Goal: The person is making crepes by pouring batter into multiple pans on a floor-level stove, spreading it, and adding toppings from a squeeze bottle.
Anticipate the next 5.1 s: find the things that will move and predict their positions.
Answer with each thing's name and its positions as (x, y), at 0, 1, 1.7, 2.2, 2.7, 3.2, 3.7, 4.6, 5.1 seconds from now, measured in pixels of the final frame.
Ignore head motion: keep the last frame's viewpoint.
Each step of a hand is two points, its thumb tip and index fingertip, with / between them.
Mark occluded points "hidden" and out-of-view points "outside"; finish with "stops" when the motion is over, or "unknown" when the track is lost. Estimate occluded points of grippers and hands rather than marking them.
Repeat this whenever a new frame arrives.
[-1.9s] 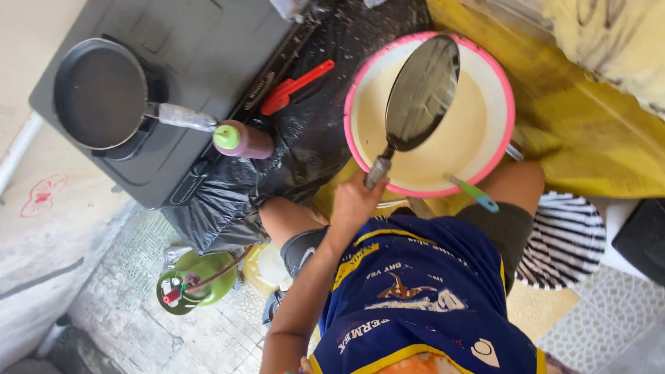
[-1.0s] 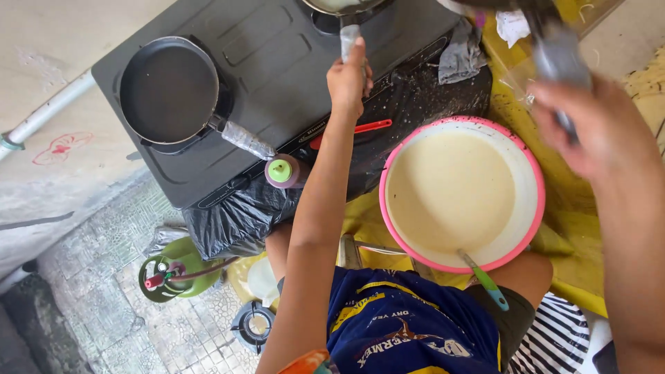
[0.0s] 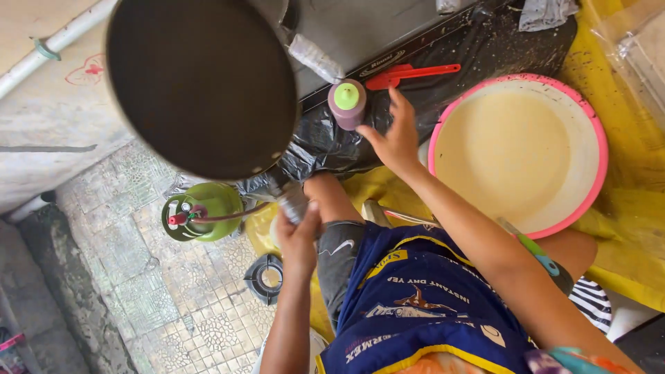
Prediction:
black frying pan with wrapped handle: (203, 85) (455, 175) (355, 127) (318, 61) (376, 61) (421, 35) stops
squeeze bottle with green cap: (347, 104) (523, 228) (486, 118) (383, 107) (443, 125) (378, 134) (345, 115) (337, 115) (337, 115)
metal ladle with green handle: (530, 247) (530, 247) (530, 247) (530, 247) hidden hidden hidden (519, 229) (550, 231)
translucent plastic measuring jug: (287, 229) (287, 229) (287, 229) (287, 229) (287, 229) (287, 229) (308, 229) (274, 269) (285, 242)
left hand: (318, 203)/(311, 200) (420, 242)/(403, 258) (342, 210)/(351, 225) (353, 59)/(362, 89) (395, 48)/(409, 67) (283, 238)/(274, 242) (299, 239)/(298, 245) (263, 301)/(269, 298) (271, 284)/(276, 273)
right hand: (359, 130)/(386, 99) (500, 240)/(528, 204) (461, 130)/(483, 98) (362, 122)/(390, 91) (422, 130)/(465, 108) (374, 140)/(397, 111) (348, 129)/(363, 114) (543, 221)/(557, 230) (549, 241)/(563, 253)

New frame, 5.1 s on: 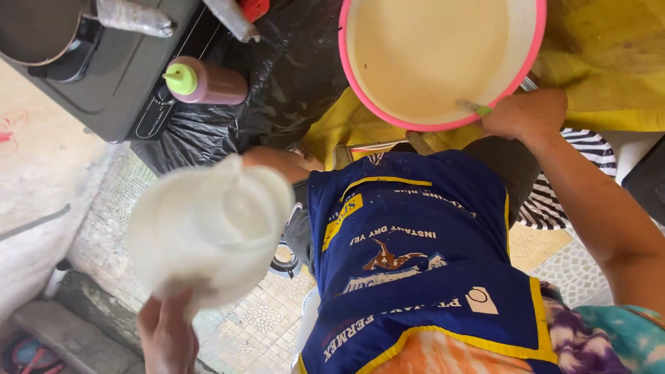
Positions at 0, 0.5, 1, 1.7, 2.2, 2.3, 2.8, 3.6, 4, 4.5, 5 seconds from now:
metal ladle with green handle: (478, 108) (483, 8) (417, 54) (474, 82) (437, 32) (446, 22) (510, 44) (453, 85) (475, 38) (414, 39) (448, 102)
translucent plastic measuring jug: (211, 235) (366, 108) (362, 105) (372, 105) (372, 104) (372, 103) (378, 102) (380, 100) (378, 99) (375, 97) (336, 110)
left hand: (190, 283)/(200, 269) (335, 127)/(316, 151) (355, 118)/(321, 122) (373, 113)/(338, 124) (375, 115)/(340, 128) (375, 115)/(339, 127) (379, 114)/(344, 126) (390, 109)/(359, 126) (385, 114)/(350, 130) (361, 125)/(325, 141) (310, 151)/(309, 171)
right hand: (489, 119)/(504, 126) (486, 54)/(490, 23) (437, 98)/(423, 79) (505, 117)/(490, 98) (455, 66)/(446, 46) (462, 57)/(455, 34) (518, 89)/(512, 72) (462, 123)/(457, 110) (481, 82)/(478, 50) (434, 86)/(424, 61) (484, 132)/(468, 118)

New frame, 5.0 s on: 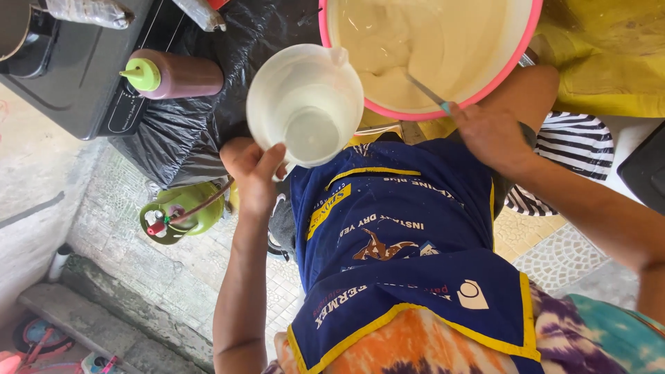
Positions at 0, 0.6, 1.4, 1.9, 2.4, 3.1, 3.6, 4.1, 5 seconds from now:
black frying pan with wrapped handle: (199, 12) (199, 12) (199, 12) (199, 12) (199, 12) (199, 12) outside outside (325, 39)
metal ladle with green handle: (428, 92) (414, 53) (476, 20) (442, 103) (433, 108) (418, 139) hidden hidden (513, 44)
translucent plastic measuring jug: (306, 106) (178, 243) (245, 206) (254, 192) (272, 195) (248, 205) stops
left hand: (283, 147)/(283, 167) (183, 294)/(190, 292) (256, 220)/(259, 220) (271, 203)/(276, 201) (308, 210)/(291, 202) (61, 94)/(96, 102) (65, 3)/(111, 14) (175, 32)/(206, 34) (316, 133)/(308, 155)
right hand: (469, 122)/(454, 106) (469, 77)/(448, 56) (513, 68)/(515, 40) (470, 113)/(484, 120) (464, 113)/(476, 113) (342, 81)/(363, 33) outside (193, 39)/(227, 64) (570, 68)/(557, 71)

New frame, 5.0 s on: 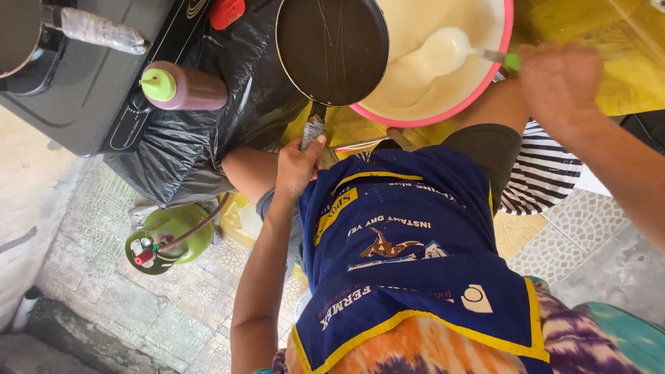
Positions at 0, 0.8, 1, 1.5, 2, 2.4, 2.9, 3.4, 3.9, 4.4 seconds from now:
black frying pan with wrapped handle: (332, 48) outside outside outside (446, 3) (463, 8) (471, 1) (412, 2) outside (435, 4)
metal ladle with green handle: (488, 55) (469, 21) outside outside (483, 6) (492, 8) outside (503, 48) (459, 89) (450, 105)
left hand: (323, 136)/(316, 158) (347, 82)/(335, 109) (333, 79)/(332, 108) (371, 100)/(370, 115) (382, 69)/(379, 97) (400, 84)/(379, 119) (403, 112)/(397, 128) (358, 89)/(332, 96) (365, 77)/(337, 92) (343, 79)/(339, 102)
right hand: (543, 69)/(532, 73) (534, 61)/(531, 27) (542, 43)/outside (574, 28)/outside (535, 59)/(545, 17) (532, 56)/(545, 22) (574, 53)/(601, 2) (538, 84)/(540, 71) (488, 105)/(481, 119) (452, 113)/(464, 115)

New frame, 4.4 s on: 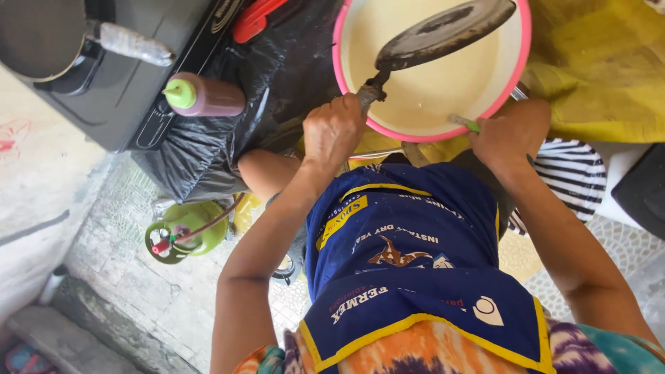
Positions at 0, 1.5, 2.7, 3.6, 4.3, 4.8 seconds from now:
black frying pan with wrapped handle: (445, 34) (24, 43) (94, 117) stops
black frying pan with wrapped handle: (40, 33) hidden (22, 234) (357, 80) (268, 68) (134, 47)
squeeze bottle with green cap: (205, 97) (205, 97) (207, 95) (417, 62) (410, 27) (258, 44)
metal ladle with green handle: (467, 124) (492, 125) stops
left hand: (354, 99)/(350, 120) (99, 108)/(131, 121) (199, 243)/(203, 245) (363, 179)/(351, 195) (300, 185)/(302, 193) (213, 127)/(214, 145)

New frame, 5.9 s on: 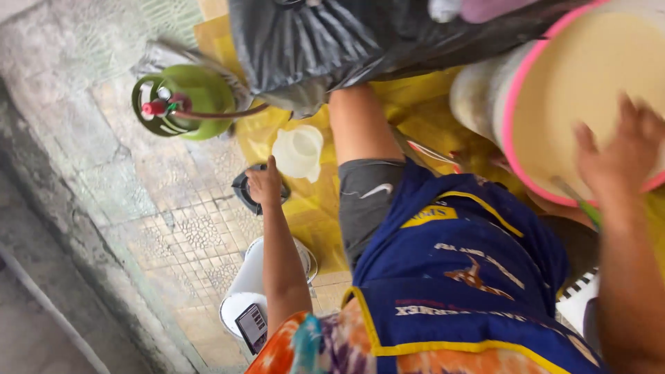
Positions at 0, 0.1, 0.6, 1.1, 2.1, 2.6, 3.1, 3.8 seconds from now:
metal ladle with green handle: (580, 203) (580, 203) (584, 198) (596, 189) (604, 95) (550, 152) (579, 177) (602, 116)
translucent plastic measuring jug: (298, 152) (298, 152) (296, 149) (268, 183) (605, 189) (567, 167) (573, 170) (579, 165)
left hand: (273, 155)/(260, 173) (273, 165)/(258, 182) (309, 163)/(309, 172) (267, 217)/(267, 212) (555, 214)/(503, 185) (556, 182)/(511, 150) (560, 180)/(523, 163) (550, 184)/(501, 158)
right hand: (579, 127)/(624, 102) (589, 170)/(627, 164) (590, 209)/(603, 223) (593, 193)/(606, 216) (585, 137)/(611, 107) (557, 200)/(560, 178) (590, 219)/(592, 198) (593, 151)/(614, 122)

